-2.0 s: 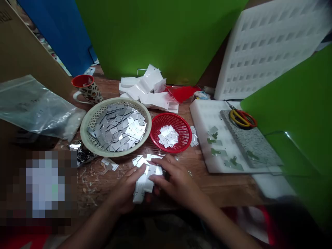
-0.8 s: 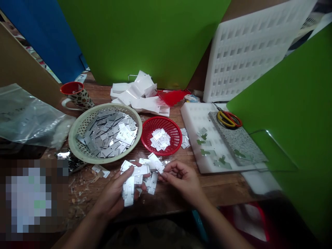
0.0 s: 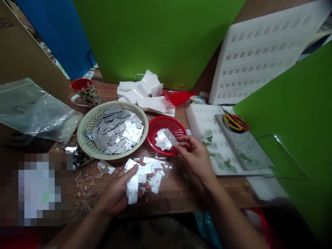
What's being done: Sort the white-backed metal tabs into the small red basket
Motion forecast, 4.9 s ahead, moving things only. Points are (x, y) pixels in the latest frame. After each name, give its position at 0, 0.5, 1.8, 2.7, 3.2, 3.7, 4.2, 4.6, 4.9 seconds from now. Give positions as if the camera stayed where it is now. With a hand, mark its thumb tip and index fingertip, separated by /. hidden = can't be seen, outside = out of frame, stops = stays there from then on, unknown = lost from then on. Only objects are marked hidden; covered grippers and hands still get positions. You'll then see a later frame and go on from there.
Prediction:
handful of white-backed metal tabs: (135, 185) (135, 186) (137, 189) (136, 189) (136, 191) (141, 181) (140, 177) (138, 180) (138, 180)
white-backed metal tab: hidden hidden hidden hidden hidden hidden (143, 187) (162, 172) (161, 168)
left hand: (140, 166)/(143, 165) (140, 166)/(143, 164) (143, 166)/(146, 164) (141, 168)/(144, 165) (143, 168)/(145, 165) (144, 159)/(147, 156) (145, 160)/(146, 158) (142, 160)/(143, 158) (142, 161)/(143, 158)
right hand: (175, 145)/(177, 141) (176, 152)/(173, 150) (161, 167)/(164, 173) (164, 175)/(161, 173) (163, 170)/(163, 167) (149, 181)/(147, 166) (148, 184)/(151, 183) (172, 182)/(164, 185) (171, 180)/(161, 180)

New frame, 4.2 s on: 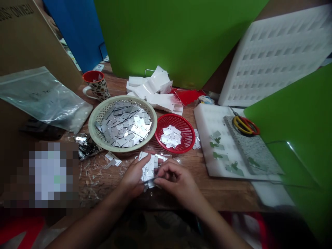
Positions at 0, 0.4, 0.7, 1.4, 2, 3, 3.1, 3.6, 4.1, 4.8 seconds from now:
handful of white-backed metal tabs: (147, 172) (145, 174) (145, 174) (147, 174) (147, 178) (146, 174) stops
white-backed metal tab: (150, 181) (170, 168) (170, 164) (174, 139) hidden hidden hidden hidden hidden hidden
white-backed metal tab: hidden hidden hidden hidden (152, 168) (170, 170) (169, 169) (173, 156) hidden hidden
white-backed metal tab: hidden hidden hidden hidden hidden hidden hidden hidden (146, 174) (161, 163)
right hand: (156, 179)/(159, 178) (181, 179)/(172, 181) (178, 177)/(170, 176) (184, 147)/(181, 143) (155, 170)/(152, 160) (182, 186)/(175, 186) (182, 188)/(176, 188) (180, 168)/(176, 166) (152, 189)/(148, 186) (169, 168)/(167, 165)

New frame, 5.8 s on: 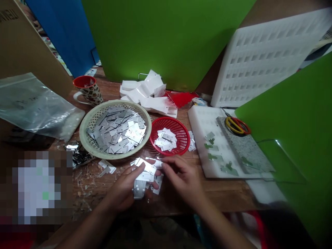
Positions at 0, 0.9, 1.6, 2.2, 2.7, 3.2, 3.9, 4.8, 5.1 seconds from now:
handful of white-backed metal tabs: (143, 180) (147, 190) (142, 187) (141, 185) (141, 183) (144, 185) (140, 186) (139, 183) (139, 182)
white-backed metal tab: hidden (148, 174) (157, 172) (161, 173) (165, 167) hidden hidden hidden hidden
white-backed metal tab: hidden hidden hidden hidden hidden hidden (155, 170) (155, 177) (160, 171)
left hand: (146, 163)/(152, 159) (155, 178)/(157, 176) (151, 171)/(155, 169) (150, 169)/(152, 168) (150, 169)/(150, 168) (153, 174)/(154, 175) (150, 169)/(152, 172) (150, 170)/(149, 170) (148, 166)/(148, 168)
right hand: (169, 162)/(166, 157) (152, 168)/(155, 171) (166, 161)/(167, 165) (168, 170)/(169, 161) (175, 174)/(172, 176) (164, 155)/(155, 151) (161, 158)/(163, 163) (171, 178)/(164, 177) (176, 174)/(171, 171)

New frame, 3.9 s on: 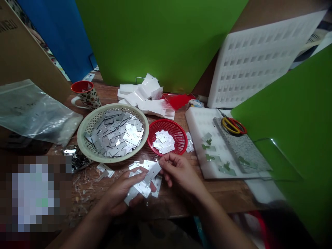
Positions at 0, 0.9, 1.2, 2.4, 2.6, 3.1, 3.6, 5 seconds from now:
handful of white-backed metal tabs: (138, 189) (137, 186) (137, 185) (135, 185) (135, 186) (135, 184) (136, 182) (137, 180)
white-backed metal tab: (153, 172) (153, 179) (158, 173) hidden hidden hidden hidden hidden
left hand: (148, 171)/(150, 174) (147, 173)/(147, 173) (145, 169)/(145, 171) (134, 161)/(144, 164) (142, 169)/(145, 168) (143, 169)/(145, 166) (136, 160)/(146, 161) (134, 161)/(142, 160)
right hand: (158, 160)/(160, 165) (169, 180)/(162, 179) (174, 175)/(168, 172) (158, 177)/(158, 175) (166, 183)/(158, 178) (166, 179)/(160, 174) (158, 168)/(154, 163) (177, 152)/(175, 150)

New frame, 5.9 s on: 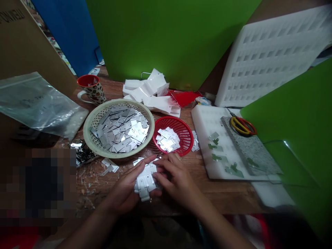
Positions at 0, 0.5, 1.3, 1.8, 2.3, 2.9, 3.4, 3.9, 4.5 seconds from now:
handful of white-backed metal tabs: (145, 182) (145, 181) (143, 185) (140, 186) (141, 184) (141, 177) (143, 173) stops
white-backed metal tab: (150, 177) (154, 163) hidden hidden hidden hidden hidden hidden hidden
white-backed metal tab: hidden hidden (150, 177) (155, 177) (162, 173) (173, 143) hidden hidden hidden
left hand: (147, 163)/(155, 157) (143, 159)/(159, 165) (147, 180)/(154, 163) (150, 171)/(155, 165) (155, 177)/(154, 166) (137, 156)/(149, 156) (138, 158)/(144, 151) (144, 162)/(143, 150) (143, 163)/(140, 149)
right hand: (156, 173)/(153, 165) (165, 163)/(162, 172) (155, 165)/(151, 160) (164, 166)/(163, 170) (172, 172)/(172, 169) (174, 155)/(172, 151) (149, 188)/(149, 178) (156, 177)/(153, 173) (159, 169)/(160, 171)

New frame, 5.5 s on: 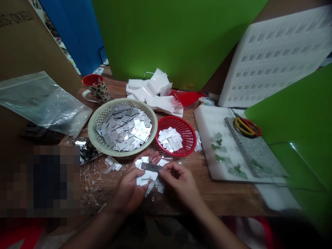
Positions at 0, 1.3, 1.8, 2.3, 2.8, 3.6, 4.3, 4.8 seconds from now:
handful of white-backed metal tabs: (146, 176) (144, 173) (142, 172) (144, 174) (144, 176) (129, 177) (132, 179) (131, 184)
white-backed metal tab: hidden (149, 172) (150, 167) (171, 143) hidden hidden hidden hidden
white-backed metal tab: hidden hidden (145, 168) (148, 170) (148, 172) (136, 173) (154, 175) (153, 174)
left hand: (147, 170)/(145, 149) (141, 159)/(147, 150) (138, 158)/(148, 151) (144, 163)/(152, 154) (144, 167)/(150, 156) (127, 160)/(139, 157) (137, 163)/(150, 162) (139, 172)/(145, 159)
right hand: (160, 170)/(162, 173) (168, 174)/(160, 167) (167, 174)/(161, 170) (176, 156)/(171, 152) (169, 143)/(173, 143) (158, 168)/(155, 163) (167, 187)/(159, 185) (167, 185)/(160, 182)

